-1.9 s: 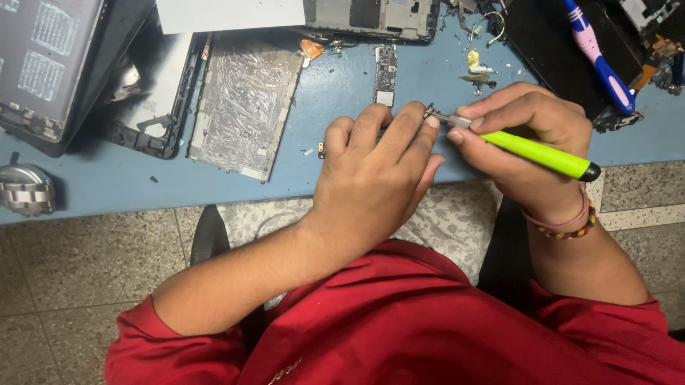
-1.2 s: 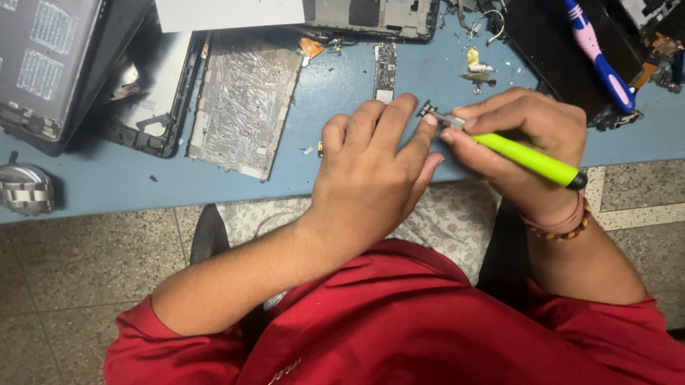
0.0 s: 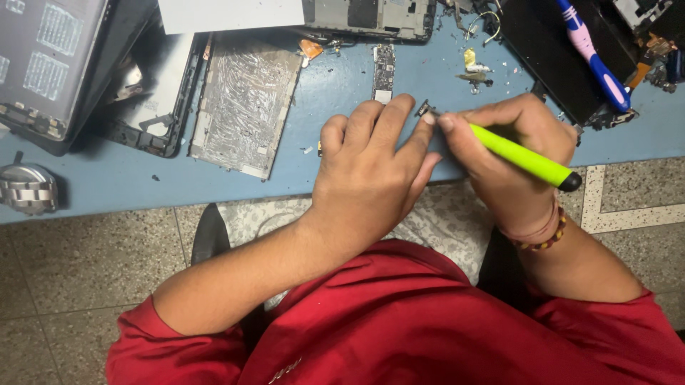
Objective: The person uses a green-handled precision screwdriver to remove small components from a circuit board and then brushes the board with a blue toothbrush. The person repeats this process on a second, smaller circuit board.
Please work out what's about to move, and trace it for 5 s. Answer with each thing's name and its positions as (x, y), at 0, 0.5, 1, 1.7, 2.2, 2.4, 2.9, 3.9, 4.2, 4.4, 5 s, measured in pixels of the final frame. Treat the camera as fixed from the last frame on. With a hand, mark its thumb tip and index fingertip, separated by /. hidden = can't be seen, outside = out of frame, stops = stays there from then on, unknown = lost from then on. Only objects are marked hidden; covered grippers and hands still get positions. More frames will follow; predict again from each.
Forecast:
green-handled precision screwdriver: (507, 149) (508, 153) (507, 153) (492, 162) (519, 128) (521, 132) (512, 143) (487, 165) (485, 173) (479, 175) (511, 140)
right hand: (447, 118)/(473, 122) (450, 130)/(474, 125) (449, 128)/(472, 126) (433, 130)/(462, 126) (456, 113)/(478, 112) (464, 110)/(481, 109) (455, 116)/(477, 116) (434, 138)/(454, 137) (435, 150)/(443, 143) (435, 152)/(439, 145) (454, 123)/(469, 115)

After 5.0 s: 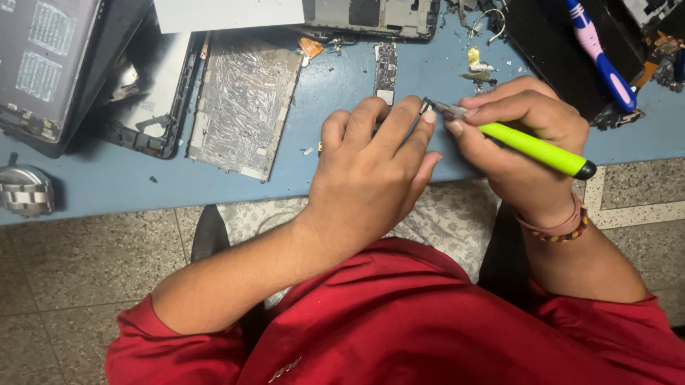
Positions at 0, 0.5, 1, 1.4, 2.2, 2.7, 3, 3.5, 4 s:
green-handled precision screwdriver: (514, 140) (528, 142) (522, 151) (519, 154) (521, 158) (517, 159) (515, 158) (510, 157) (512, 151)
narrow circuit board with gold contacts: (425, 107) (374, 124) (425, 120) (426, 119) (425, 123) stops
left hand: (433, 158)/(427, 115) (427, 148)/(423, 123) (415, 133)/(426, 93) (414, 141)/(421, 84) (406, 138)/(425, 109) (414, 140)/(419, 118) (416, 139)/(419, 119) (419, 142)/(415, 131) (417, 141)/(412, 132)
right hand: (456, 123)/(472, 115) (466, 123)/(487, 120) (460, 132)/(481, 130) (456, 135)/(477, 133) (455, 138)/(477, 137) (454, 142)/(472, 144) (452, 142)/(470, 141) (448, 145)/(462, 139) (446, 142)/(461, 130)

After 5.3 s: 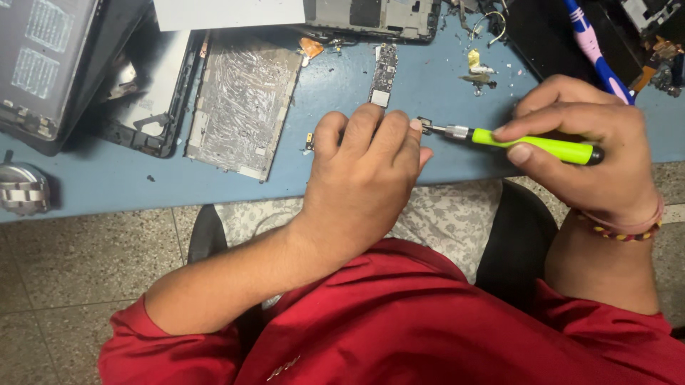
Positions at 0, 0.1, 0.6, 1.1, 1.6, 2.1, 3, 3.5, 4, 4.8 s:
green-handled precision screwdriver: (519, 142) (519, 141) (515, 152) (494, 187) (491, 183) (496, 177) (502, 178) (490, 188) (502, 208) (473, 222)
right hand: (510, 153)/(505, 133) (512, 151)/(504, 132) (499, 166)/(498, 143) (463, 177)/(473, 167) (457, 175)/(472, 166) (462, 174)/(479, 163) (455, 165)/(487, 156) (449, 190)/(469, 171) (476, 194)/(450, 171) (451, 200)/(432, 179)

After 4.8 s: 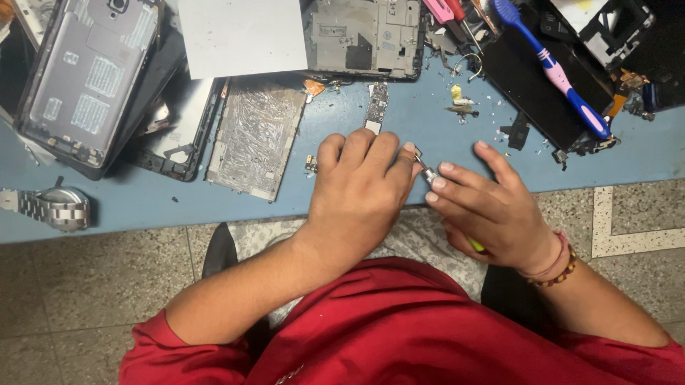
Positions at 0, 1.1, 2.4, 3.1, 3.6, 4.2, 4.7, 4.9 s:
green-handled precision screwdriver: (471, 240) (432, 180) (490, 190) (492, 198) (493, 196) (476, 234) (491, 207) (514, 196)
narrow circuit board with gold contacts: (416, 154) (416, 150) (419, 151) (421, 152) (374, 157) (425, 151) stops
left hand: (414, 170)/(411, 146) (413, 169)/(410, 152) (420, 181)/(417, 164) (421, 181)/(414, 169) (422, 183)/(419, 166) (418, 184)/(423, 158) stops
right hand: (450, 219)/(431, 199) (438, 213)/(431, 205) (469, 190)/(474, 176) (471, 197)/(473, 183) (463, 195)/(463, 180) (450, 210)/(446, 203) (476, 207)/(481, 199) (500, 195)/(507, 188)

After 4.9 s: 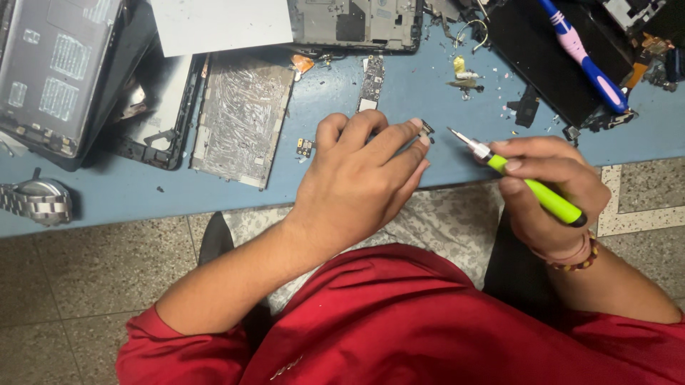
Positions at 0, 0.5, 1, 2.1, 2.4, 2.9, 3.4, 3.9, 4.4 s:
green-handled precision screwdriver: (520, 178) (502, 175) (504, 173) (519, 159) (514, 162) (509, 166) (508, 163) (512, 173) (505, 178)
narrow circuit board with gold contacts: (425, 128) (422, 131) (424, 129) (308, 153) (308, 153) (413, 151) (306, 153) (417, 142) (417, 143)
left hand: (420, 167)/(424, 142) (420, 164)/(417, 144) (421, 166)/(420, 136) (421, 157)/(429, 116) (420, 159)/(412, 136) (428, 166)/(398, 155) (413, 164)/(414, 141) (419, 166)/(406, 153) (419, 163)/(409, 143)
right hand: (505, 177)/(513, 169) (469, 173)/(482, 160) (468, 170)/(484, 160) (484, 146)/(500, 137) (480, 150)/(494, 143) (475, 150)/(490, 144) (466, 153)/(487, 143) (457, 161)/(482, 158) (448, 173)/(471, 166)

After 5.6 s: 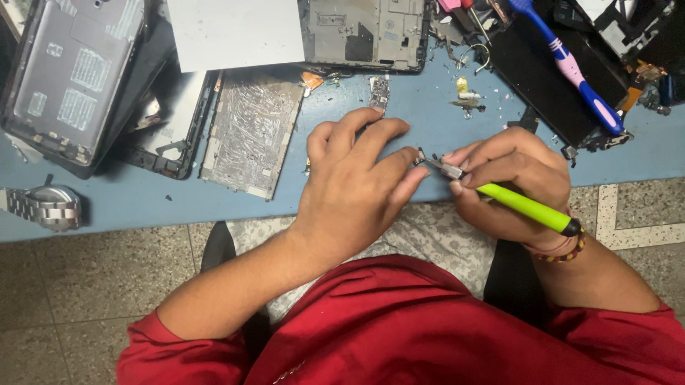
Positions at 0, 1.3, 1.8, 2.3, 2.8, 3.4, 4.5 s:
green-handled precision screwdriver: (501, 195) (499, 193) (520, 178) (505, 188) (449, 193) (460, 181) (468, 189)
narrow circuit board with gold contacts: (418, 157) (418, 157) (420, 157) (314, 165) (363, 161) (417, 156) (422, 171)
left hand: (422, 177)/(412, 156) (421, 175)/(412, 153) (420, 175)/(414, 153) (421, 178)/(433, 142) (377, 204)/(374, 165) (412, 209)/(406, 168) (414, 186)/(412, 170)
right hand: (449, 180)/(470, 178) (448, 178)/(468, 175) (477, 157)/(501, 153) (468, 167)/(487, 158) (416, 187)/(417, 167) (429, 165)/(434, 155) (430, 177)/(442, 167)

